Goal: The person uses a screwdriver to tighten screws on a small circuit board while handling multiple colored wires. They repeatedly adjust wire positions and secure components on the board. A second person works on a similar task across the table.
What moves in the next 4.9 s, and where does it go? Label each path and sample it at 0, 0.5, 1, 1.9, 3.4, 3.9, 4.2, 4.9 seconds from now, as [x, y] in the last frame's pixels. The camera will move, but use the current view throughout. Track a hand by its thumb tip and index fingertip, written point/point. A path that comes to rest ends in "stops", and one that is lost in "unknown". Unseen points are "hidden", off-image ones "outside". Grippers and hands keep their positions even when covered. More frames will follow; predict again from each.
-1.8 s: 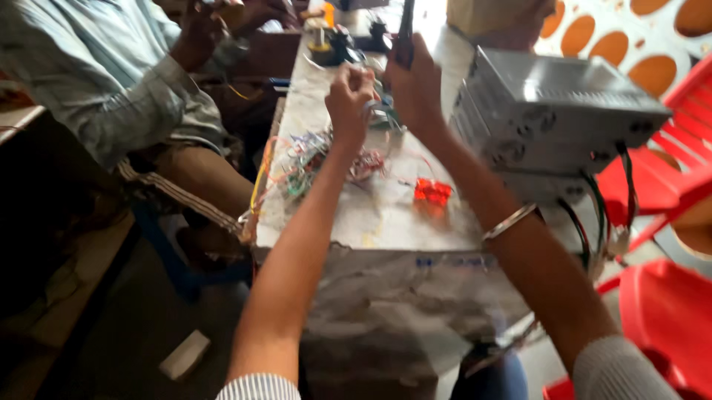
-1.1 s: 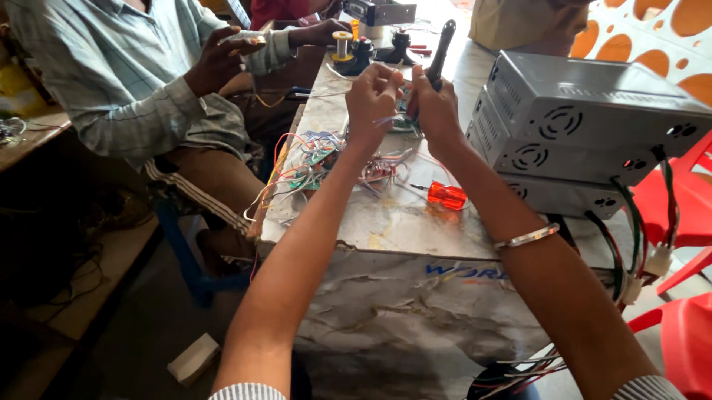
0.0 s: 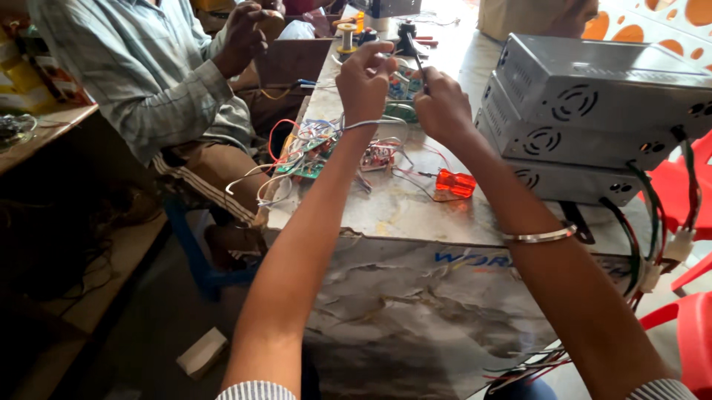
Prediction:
black wire cutter: [419, 67] [407, 75] [403, 75] [405, 78] [407, 81] [409, 82] [401, 67] [406, 66]
left hand: [391, 61]/[388, 49] [388, 54]/[386, 55] [378, 50]/[378, 55] [360, 54]/[362, 50] [387, 57]/[383, 60] [391, 59]/[392, 68] [411, 69]/[383, 77] [413, 76]/[400, 68]
right hand: [423, 92]/[418, 75] [416, 104]/[408, 84] [410, 100]/[407, 90] [406, 94]/[409, 92] [408, 97]/[415, 93] [405, 89]/[411, 95] [400, 85]/[397, 96] [407, 89]/[396, 86]

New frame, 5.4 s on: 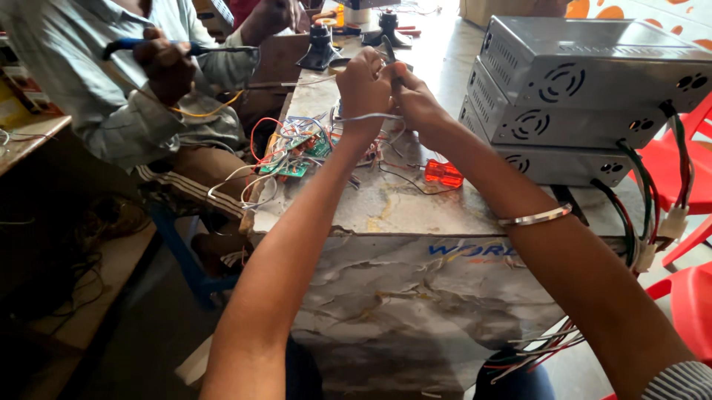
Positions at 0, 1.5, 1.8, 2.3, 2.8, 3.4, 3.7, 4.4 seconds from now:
black wire cutter: [390, 58] [393, 70] [387, 69] hidden hidden [419, 65] [417, 56] [424, 45]
left hand: [389, 64]/[378, 71] [372, 46]/[368, 56] [363, 44]/[361, 65] [356, 38]/[361, 68] [367, 32]/[369, 60] [331, 54]/[353, 70] [335, 63]/[354, 70] [360, 68]/[359, 50]
right hand: [390, 76]/[380, 74] [385, 79]/[402, 102] [379, 80]/[398, 110] [376, 103]/[374, 110] [387, 98]/[380, 117] [395, 78]/[410, 82] [406, 80]/[406, 78] [405, 74]/[409, 72]

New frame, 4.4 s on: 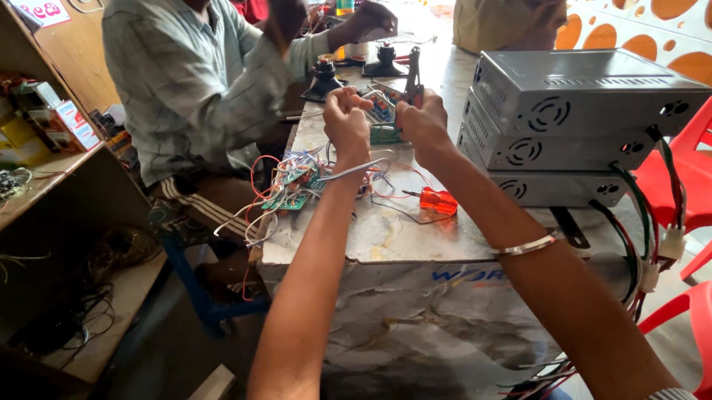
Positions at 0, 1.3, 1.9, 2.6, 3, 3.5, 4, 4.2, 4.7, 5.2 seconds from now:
black wire cutter: [414, 80] [389, 98] hidden hidden [445, 135] stops
blue-handled wire stripper: hidden hidden hidden hidden [383, 115] [380, 114] [386, 63] [367, 72] [376, 82] [386, 96]
left hand: [357, 102]/[354, 86] [358, 93]/[362, 97] [349, 95]/[352, 97] [335, 88]/[342, 86] [350, 99]/[358, 100] [349, 101]/[358, 102] [350, 89]/[357, 92] [342, 92]/[349, 94] [361, 75]/[361, 79] [340, 78]/[341, 81]
right hand: [398, 107]/[402, 104] [406, 99]/[405, 101] [412, 104]/[447, 74] [384, 94]/[433, 30] [381, 129]/[394, 95] [392, 107]/[397, 107] [423, 56]/[419, 60] [400, 65]/[396, 73] [372, 101]/[374, 104] [381, 103]/[384, 84]

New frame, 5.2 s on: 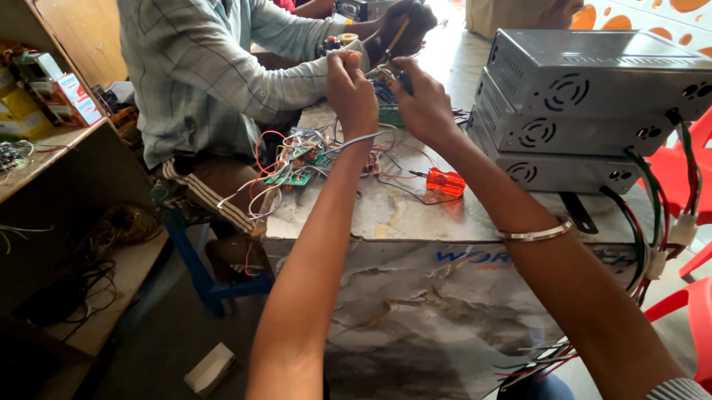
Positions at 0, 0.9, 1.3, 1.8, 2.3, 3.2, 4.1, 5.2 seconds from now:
blue-handled wire stripper: [399, 76] [391, 77] [391, 76] [390, 77] [396, 81] [382, 124] [415, 66] [395, 78]
circuit boards with colored wires: [305, 157] [305, 157] [306, 154] [305, 156] [305, 156] [297, 163] [293, 167] [301, 165]
left hand: [352, 56]/[353, 59] [360, 63]/[355, 66] [357, 64]/[356, 65] [360, 65]/[360, 69] [366, 70]/[369, 71] [344, 61]/[357, 86] [370, 59]/[380, 48] [374, 54]/[374, 52]
right hand: [394, 83]/[397, 63] [393, 92]/[388, 65] [399, 93]/[393, 67] [398, 94]/[392, 68] [394, 90]/[407, 93] [368, 105]/[366, 115] [401, 71]/[396, 79] [395, 98]/[405, 72]

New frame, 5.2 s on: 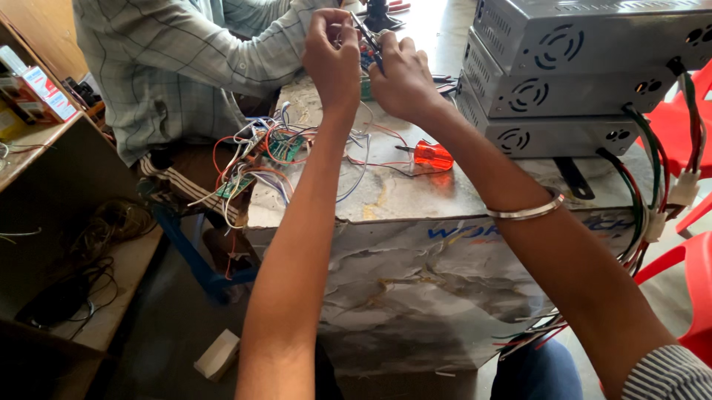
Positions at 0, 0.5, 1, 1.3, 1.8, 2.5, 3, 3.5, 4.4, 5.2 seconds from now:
blue-handled wire stripper: [373, 47] [371, 48] [371, 45] [372, 45] [372, 48] [358, 54] [353, 70] [366, 68] [365, 77] [352, 62]
circuit boards with colored wires: [278, 149] [277, 150] [275, 151] [276, 150] [270, 151] [274, 147] [272, 149] [281, 148] [276, 151] [291, 160]
left hand: [347, 20]/[346, 18] [348, 24]/[344, 22] [349, 23]/[346, 22] [347, 26]/[347, 23] [340, 23]/[352, 35] [326, 17]/[329, 55] [320, 25]/[327, 50] [329, 17]/[341, 56] [324, 23]/[339, 58] [313, 32]/[333, 53]
right hand: [374, 69]/[383, 39] [374, 71]/[375, 40] [374, 64]/[377, 37] [373, 65]/[381, 44] [373, 63]/[380, 49] [351, 64]/[352, 59] [350, 75]/[353, 70] [374, 50]/[361, 67] [377, 68]/[364, 79] [355, 48]/[345, 60]

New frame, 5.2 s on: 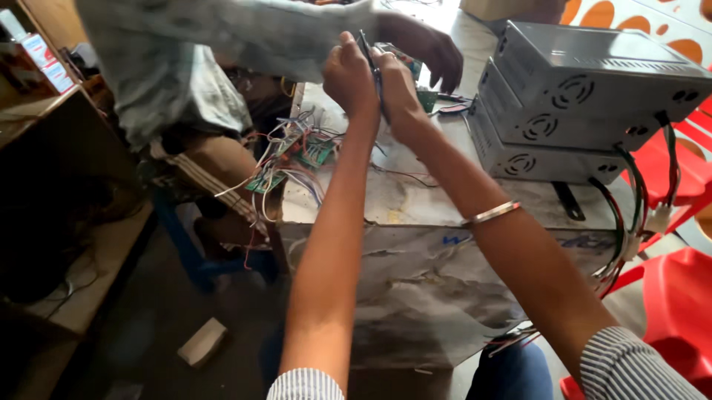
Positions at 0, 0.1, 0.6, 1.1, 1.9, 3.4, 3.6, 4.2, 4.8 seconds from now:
blue-handled wire stripper: [374, 69] [377, 58] [405, 71] [402, 66] [422, 81] [436, 57] [432, 54] [421, 56] [402, 72]
circuit boards with colored wires: [303, 153] [303, 150] [297, 152] [288, 149] [297, 148] [321, 149] [288, 144] [304, 142] [295, 143]
left hand: [342, 36]/[357, 58] [344, 35]/[358, 51] [384, 51]/[382, 50] [387, 65]/[370, 62] [393, 59]/[371, 68] [380, 121]/[362, 111] [372, 145]/[361, 144] [390, 99]/[394, 104] [371, 70]/[372, 67]
right hand: [379, 57]/[368, 66] [376, 51]/[376, 62] [404, 83]/[402, 65] [401, 96]/[398, 86] [412, 98]/[407, 85] [428, 62]/[433, 56] [423, 60]/[427, 52] [413, 59]/[409, 43] [401, 85]/[391, 61]

